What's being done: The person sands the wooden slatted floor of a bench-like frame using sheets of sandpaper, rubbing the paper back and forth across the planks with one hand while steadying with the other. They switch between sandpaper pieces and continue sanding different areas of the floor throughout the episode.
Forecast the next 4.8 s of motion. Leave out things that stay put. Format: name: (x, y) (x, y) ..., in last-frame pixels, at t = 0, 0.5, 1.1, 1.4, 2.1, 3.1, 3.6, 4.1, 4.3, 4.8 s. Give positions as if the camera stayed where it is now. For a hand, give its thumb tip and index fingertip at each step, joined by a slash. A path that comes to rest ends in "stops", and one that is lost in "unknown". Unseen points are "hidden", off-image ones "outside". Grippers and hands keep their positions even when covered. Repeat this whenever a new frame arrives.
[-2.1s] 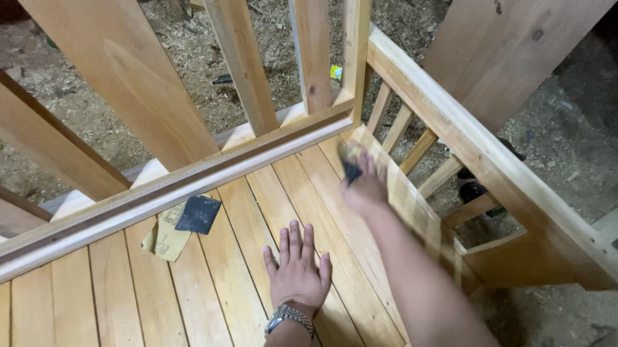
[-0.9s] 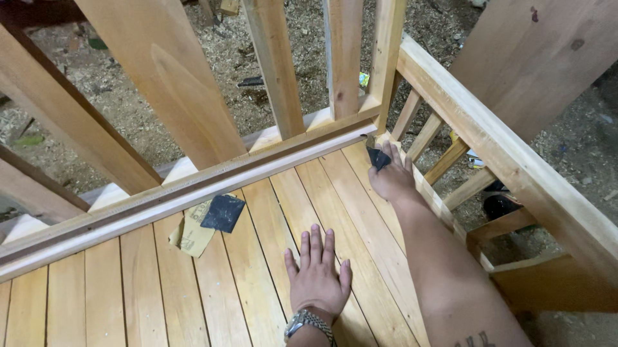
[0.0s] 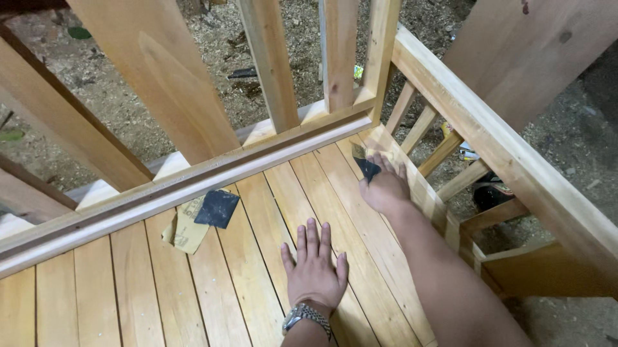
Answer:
folded tan and black sandpaper sheet: (368, 165) (369, 161) (371, 179) (371, 159) (382, 164) (388, 174) (379, 215) (366, 214) (368, 212) (366, 218)
left hand: (340, 256)/(322, 226) (341, 254)/(321, 223) (341, 250)/(327, 216) (346, 241)/(331, 206) (348, 241)/(332, 206) (342, 240)/(327, 204) (336, 232)/(322, 198) (334, 232)/(320, 198) (336, 234)/(322, 200) (348, 264)/(353, 217)
right hand: (361, 175)/(367, 150) (362, 175)/(371, 152) (363, 194)/(370, 169) (364, 171)/(372, 160) (375, 180)/(386, 158) (376, 192)/(386, 179) (371, 239)/(374, 208) (380, 248)/(371, 216) (377, 242)/(376, 211) (381, 249)/(372, 222)

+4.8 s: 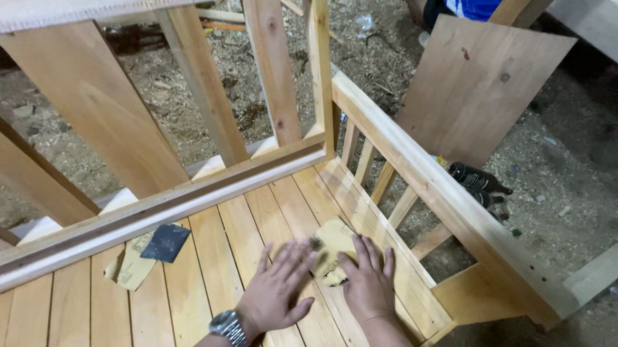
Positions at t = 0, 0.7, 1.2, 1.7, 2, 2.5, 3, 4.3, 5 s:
folded tan and black sandpaper sheet: (334, 250) (340, 215) (335, 200) (330, 188) (330, 184) (334, 182) (335, 180) (330, 182) (334, 185)
left hand: (312, 299)/(315, 248) (336, 242)/(336, 210) (334, 216)/(340, 188) (333, 200)/(336, 170) (331, 197)/(340, 172) (330, 196)/(339, 175) (336, 189)/(343, 168) (330, 193)/(333, 177) (335, 201)/(331, 180)
right hand: (350, 283)/(341, 254) (347, 258)/(367, 225) (347, 262)/(365, 226) (345, 263)/(364, 228) (345, 264)/(362, 228) (343, 263)/(361, 228) (344, 263)/(362, 228) (347, 258)/(361, 226) (347, 259)/(362, 226)

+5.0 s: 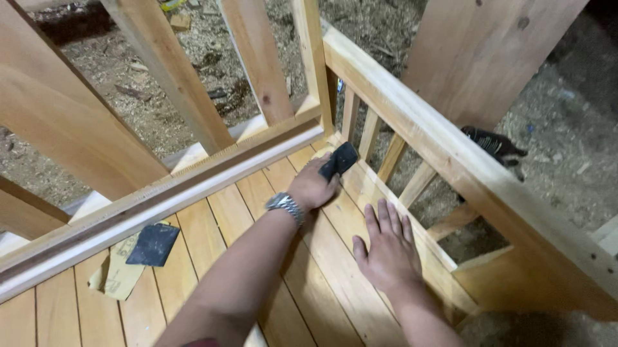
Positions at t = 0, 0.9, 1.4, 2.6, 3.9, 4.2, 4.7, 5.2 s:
folded tan and black sandpaper sheet: (336, 160) (343, 167) (320, 170) (300, 165) (341, 164) (348, 171) (351, 174) (358, 185)
left hand: (338, 177)/(333, 155) (344, 181)/(340, 158) (320, 184)/(324, 160) (299, 183)/(295, 179) (345, 175)/(343, 149) (343, 187)/(347, 174) (350, 190)/(356, 172) (354, 200)/(354, 172)

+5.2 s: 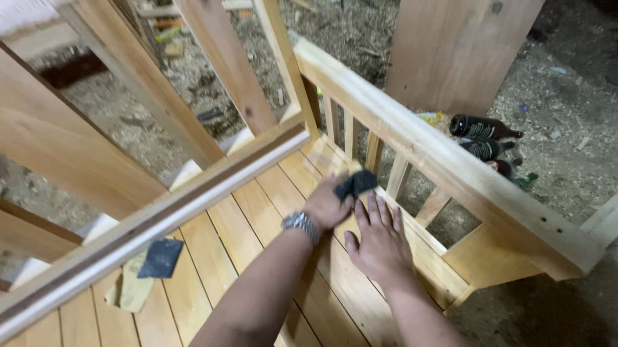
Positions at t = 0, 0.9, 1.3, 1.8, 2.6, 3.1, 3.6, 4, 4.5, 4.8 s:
folded tan and black sandpaper sheet: (353, 183) (363, 189) (357, 186) (340, 182) (346, 193) (362, 198) (366, 258) (371, 252) (371, 249) (357, 253)
left hand: (351, 198)/(349, 172) (368, 199)/(363, 176) (359, 199)/(362, 179) (342, 193)/(337, 182) (347, 204)/(348, 185) (363, 210)/(364, 191) (371, 276)/(372, 232) (328, 261)/(310, 230) (321, 253)/(298, 228) (318, 250)/(301, 225)
right hand: (347, 232)/(360, 200) (377, 261)/(384, 223) (373, 263)/(381, 225) (371, 260)/(380, 226) (371, 259)/(382, 223) (374, 255)/(395, 215) (369, 263)/(371, 221) (382, 267)/(381, 241) (363, 272)/(370, 266) (342, 281)/(354, 269)

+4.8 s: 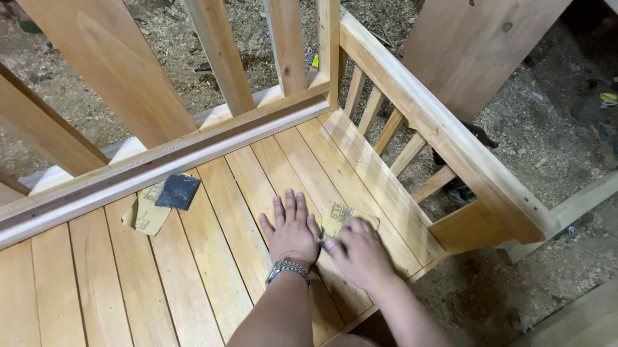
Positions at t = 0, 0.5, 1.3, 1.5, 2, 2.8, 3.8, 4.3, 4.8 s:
folded tan and black sandpaper sheet: (346, 224) (345, 226) (348, 234) (348, 234) (344, 210) (383, 255) (376, 201) (364, 169) (345, 175)
left hand: (311, 216)/(298, 192) (314, 219)/(302, 195) (314, 218)/(304, 195) (315, 218)/(303, 195) (311, 215)/(299, 192) (319, 220)/(299, 195) (324, 220)/(303, 194) (324, 221)/(305, 196) (330, 220)/(306, 201)
right hand: (329, 245)/(340, 237) (330, 244)/(346, 206) (328, 259)/(336, 219) (328, 252)/(337, 213) (328, 221)/(339, 187) (365, 266)/(371, 226) (359, 206)/(366, 175) (339, 169)/(348, 143) (326, 179)/(326, 151)

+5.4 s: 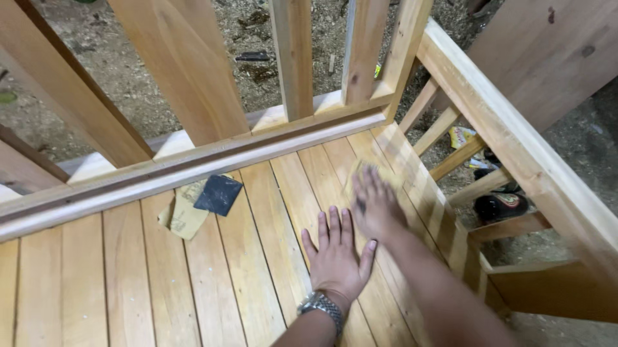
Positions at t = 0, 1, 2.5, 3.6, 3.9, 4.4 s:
folded tan and black sandpaper sheet: (367, 190) (355, 184) (377, 249) (352, 258) (331, 197) (345, 259)
left hand: (374, 241)/(342, 207) (369, 242)/(333, 210) (360, 231)/(329, 203) (304, 240)/(288, 210) stops
right hand: (348, 197)/(352, 166) (338, 192)/(337, 167) (355, 271)/(355, 233) (325, 280)/(326, 235) (310, 211)/(315, 172) (332, 285)/(321, 241)

